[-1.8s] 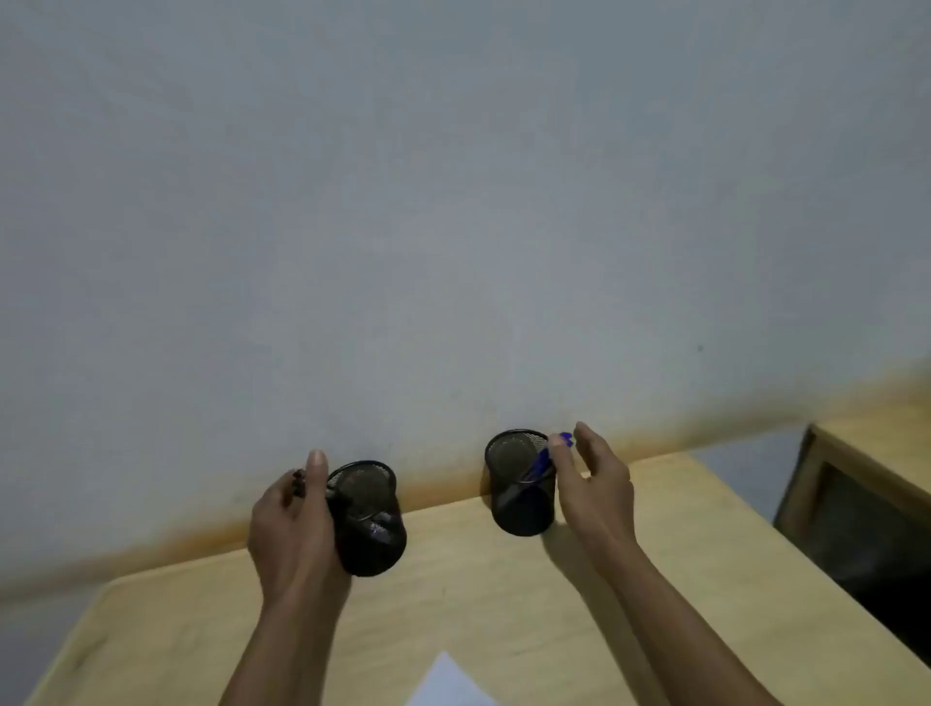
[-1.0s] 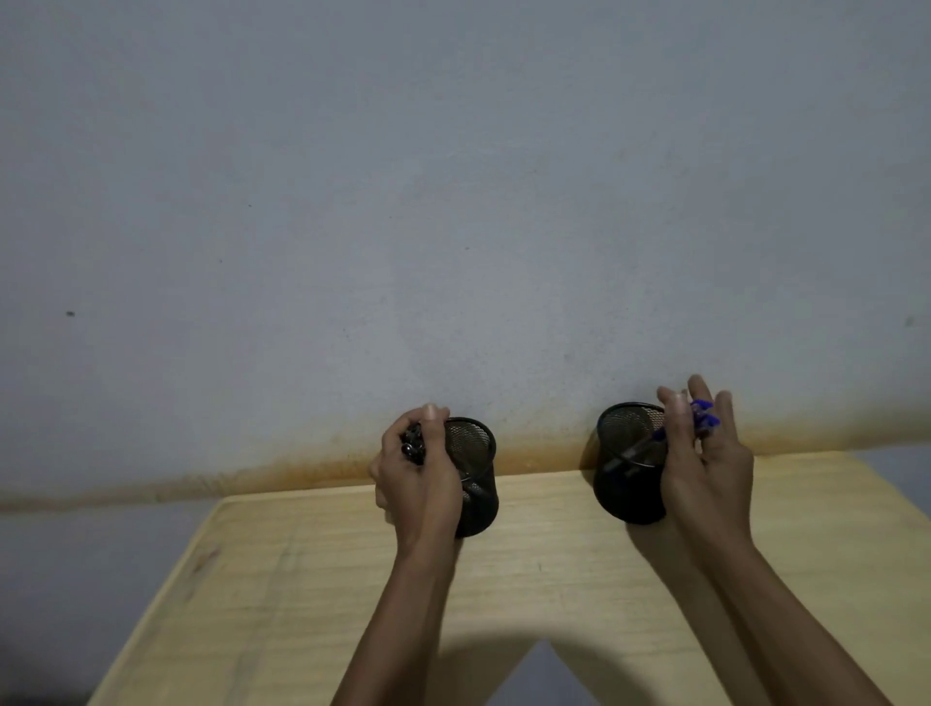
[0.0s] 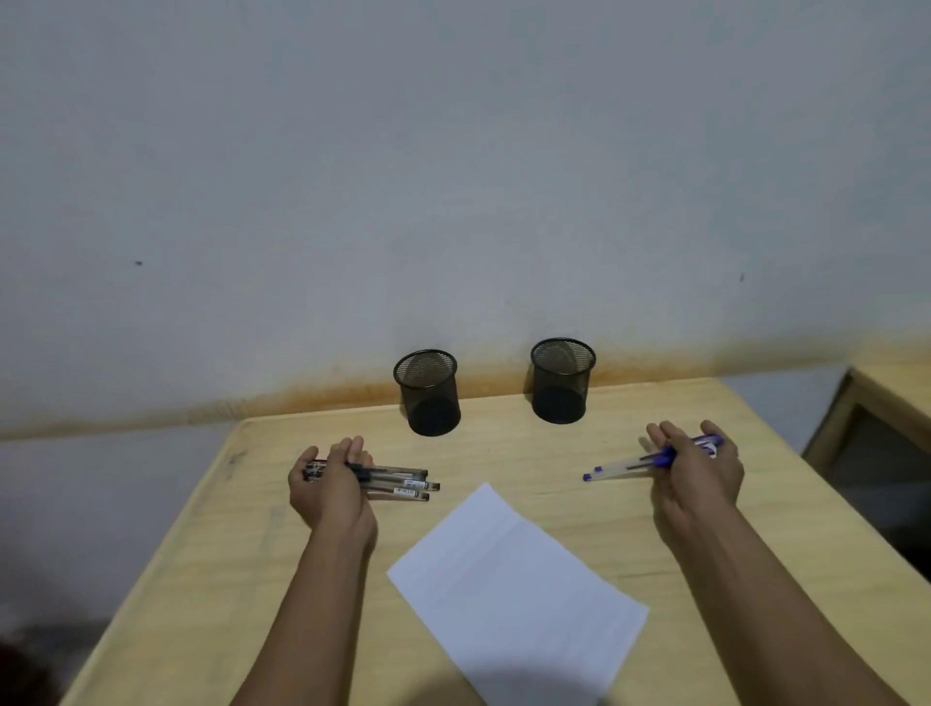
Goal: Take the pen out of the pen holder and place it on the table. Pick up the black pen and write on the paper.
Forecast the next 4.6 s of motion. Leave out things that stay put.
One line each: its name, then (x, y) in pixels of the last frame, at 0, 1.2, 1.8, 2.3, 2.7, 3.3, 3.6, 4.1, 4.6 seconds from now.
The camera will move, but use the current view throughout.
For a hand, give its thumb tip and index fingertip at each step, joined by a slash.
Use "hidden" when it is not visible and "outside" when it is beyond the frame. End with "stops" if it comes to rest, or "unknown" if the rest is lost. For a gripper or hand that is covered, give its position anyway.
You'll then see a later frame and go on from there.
pair of blue pens: (653, 460) (633, 471) stops
black pen: hidden (393, 510) (363, 512) (369, 514) (480, 493) (504, 484) (572, 453) (532, 501) (489, 546)
left hand: (349, 450)/(321, 446) (345, 460)/(316, 463) (333, 531)/(277, 510) (332, 534)/(308, 496) (417, 524)/(424, 507) (426, 511)/(437, 508) (328, 519)/(329, 514) (327, 516)/(312, 507) (411, 595)/(405, 554)
right hand: (668, 433)/(694, 421) (653, 436)/(672, 420) (395, 500)/(409, 514) (403, 500)/(405, 505) (491, 475)/(496, 468) (497, 471)/(494, 479) (562, 439)/(557, 450) (517, 491)/(513, 499) (444, 542)/(443, 554)

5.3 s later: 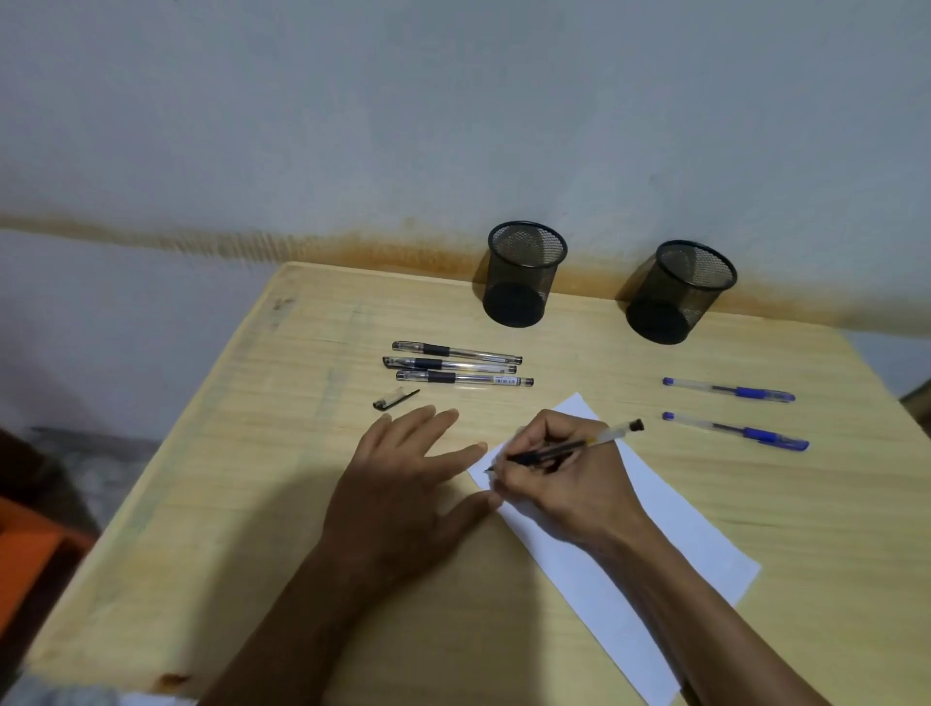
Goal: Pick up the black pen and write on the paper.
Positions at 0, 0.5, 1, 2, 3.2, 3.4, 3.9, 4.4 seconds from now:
black pen: (566, 447) (556, 452) (556, 451) (560, 452) (566, 451) (571, 449) (642, 449) (707, 490)
left hand: (492, 494)/(475, 456) (481, 494)/(477, 451) (481, 494)/(477, 448) (483, 492)/(479, 444) (483, 492)/(478, 446) (483, 491)/(478, 446) (463, 451)/(447, 425) (394, 409)/(391, 411)
right hand: (503, 463)/(512, 460) (486, 457)/(504, 462) (489, 459)/(509, 467) (496, 464)/(514, 471) (506, 462)/(523, 470) (505, 467)/(522, 471) (559, 441)/(574, 449) (637, 479)/(646, 472)

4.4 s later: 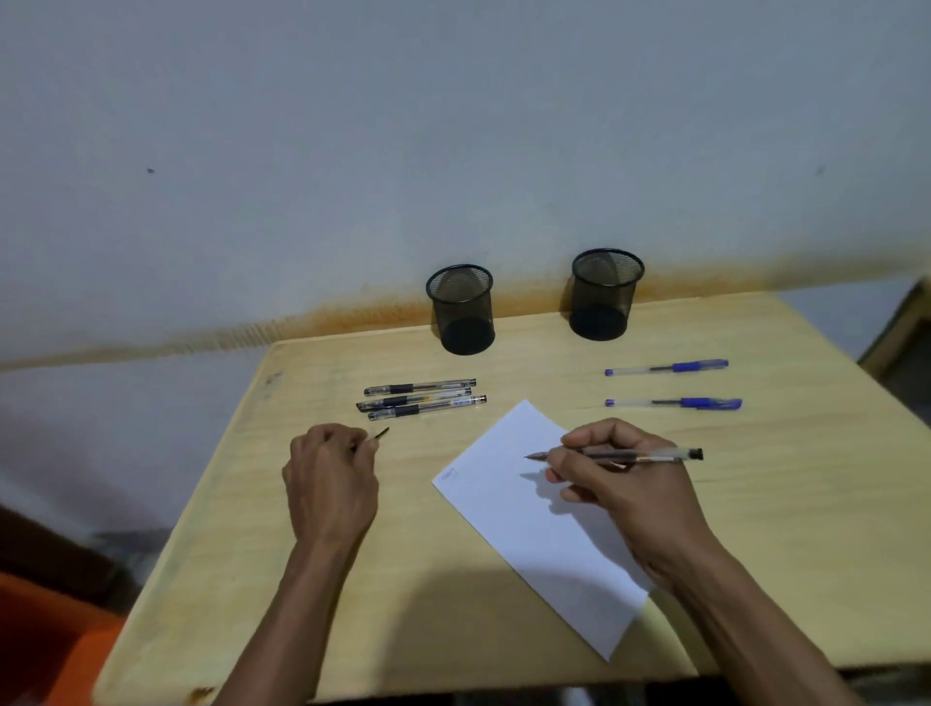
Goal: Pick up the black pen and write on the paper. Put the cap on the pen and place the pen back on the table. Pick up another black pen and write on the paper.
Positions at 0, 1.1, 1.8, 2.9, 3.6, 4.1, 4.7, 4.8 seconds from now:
black pen: (614, 456) (618, 459) (521, 448) hidden (532, 385) stops
black pen: (428, 408) (428, 408) (428, 408) (428, 408) (436, 409) (537, 420) (557, 404) (554, 407)
clear pen cap with black clip: (374, 437) (515, 479) hidden hidden hidden hidden hidden hidden
left hand: (368, 443)/(367, 445) (520, 491)/(536, 478) (484, 414)/(483, 410) (481, 497)/(467, 455) (479, 495)/(464, 445) (487, 502)/(466, 449) (494, 443)/(494, 421) (484, 450)/(492, 440)
right hand: (559, 459)/(565, 451) (572, 468)/(571, 464) (536, 461)/(537, 466) (482, 373)/(490, 368) (439, 404)/(452, 393) (555, 423)/(555, 423) (518, 411)/(520, 416) (521, 408)/(522, 414)

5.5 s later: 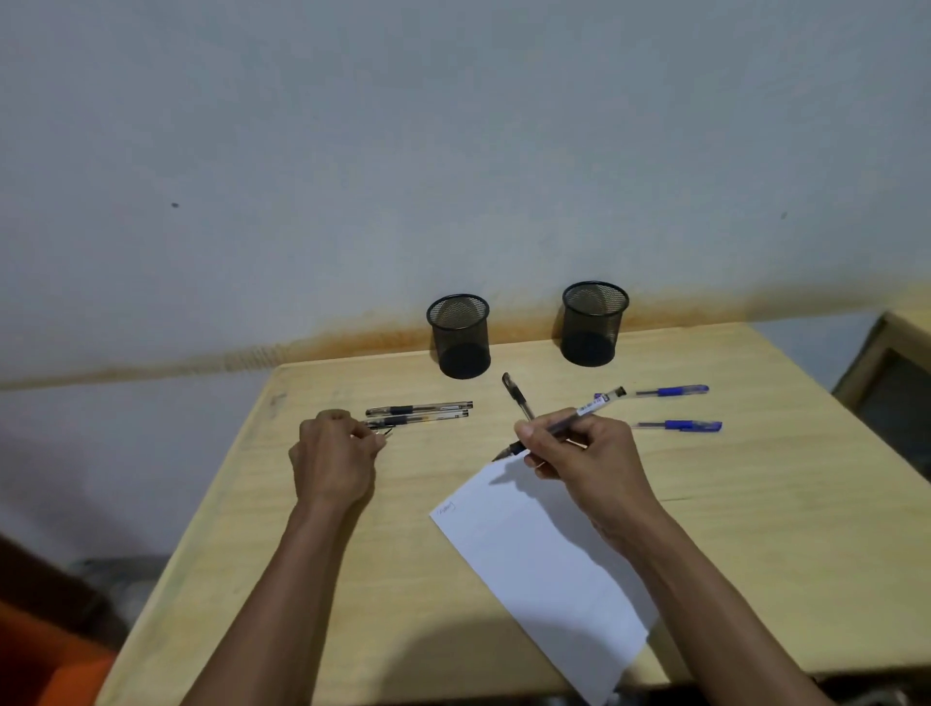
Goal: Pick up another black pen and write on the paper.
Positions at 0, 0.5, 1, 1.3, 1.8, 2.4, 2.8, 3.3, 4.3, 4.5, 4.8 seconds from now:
black pen: (560, 426) (532, 461) (512, 470) (514, 475) (514, 477) (513, 473) (520, 473) (520, 472) (559, 449) (576, 450) (586, 460)
left hand: (378, 432)/(369, 444) (453, 514)/(451, 484) (452, 526)/(445, 497) (450, 526)/(449, 490) (449, 524)/(450, 487) (449, 523)/(450, 487) (449, 523)/(450, 486) (449, 522)/(452, 485) (435, 496)/(422, 468) (363, 447)/(350, 440) (370, 443)/(364, 450)
right hand: (523, 426)/(523, 435) (486, 479)/(494, 474) (467, 493)/(478, 489) (464, 493)/(481, 495) (466, 496)/(486, 498) (473, 491)/(488, 491) (478, 493)/(490, 493) (479, 493)/(493, 492) (498, 457)/(513, 460) (511, 458)/(521, 453) (536, 467)/(538, 457)

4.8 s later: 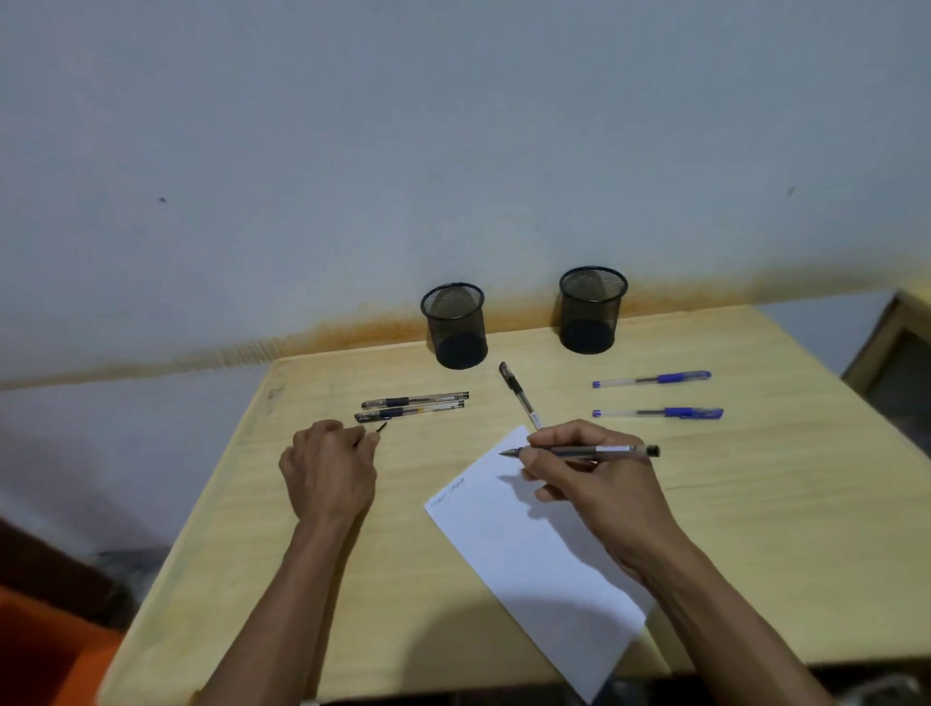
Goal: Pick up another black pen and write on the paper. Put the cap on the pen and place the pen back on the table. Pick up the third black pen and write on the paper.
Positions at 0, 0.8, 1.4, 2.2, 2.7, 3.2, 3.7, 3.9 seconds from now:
black pen: (579, 451) (594, 436) (577, 459) (558, 383) (550, 387) (551, 392) stops
clear pen cap with black clip: (375, 431) (493, 462) (487, 472) hidden hidden hidden hidden hidden
left hand: (366, 435)/(361, 442) (493, 463)/(501, 451) (491, 473)/(500, 474) (471, 486)/(455, 451) (465, 487)/(454, 441) stops
right hand: (529, 459)/(532, 448) (551, 443)/(551, 435) (531, 470)/(539, 463) (555, 379)/(560, 402) (551, 378)/(555, 393) (472, 373)/(481, 374) (433, 396)/(446, 392) (450, 400)/(463, 401)

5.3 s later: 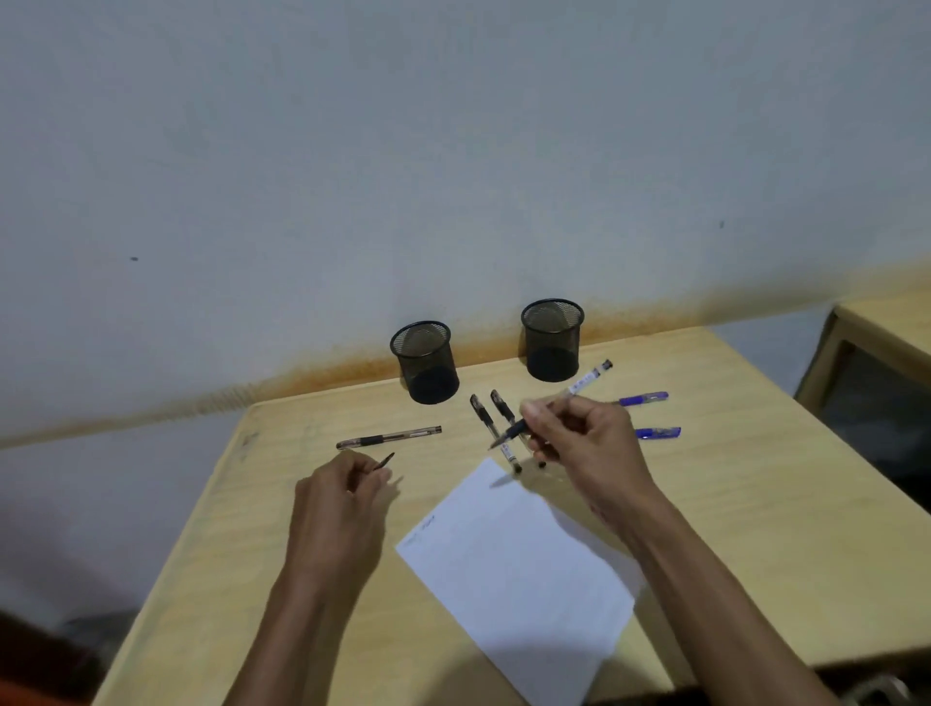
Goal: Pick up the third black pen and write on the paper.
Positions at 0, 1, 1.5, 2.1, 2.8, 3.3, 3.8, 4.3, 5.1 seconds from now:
black pen: (551, 405) (490, 469) (485, 482) (482, 482) (486, 484) (487, 481) (489, 481) (504, 462) (568, 478)
clear pen cap with black clip: (378, 464) (357, 461) stops
left hand: (381, 470)/(382, 483) (426, 545)/(423, 517) (425, 545)/(421, 521) (423, 546)/(422, 522) (423, 545)/(424, 520) (422, 544)/(422, 519) (422, 543)/(423, 518) (424, 543)/(424, 518) (357, 465)/(358, 468)
right hand: (527, 407)/(521, 421) (453, 499)/(454, 489) (450, 512)/(461, 507) (450, 510)/(461, 509) (453, 510)/(465, 508) (449, 507)/(466, 502) (452, 506)/(471, 501) (464, 485)/(478, 483) (511, 493)/(511, 481)

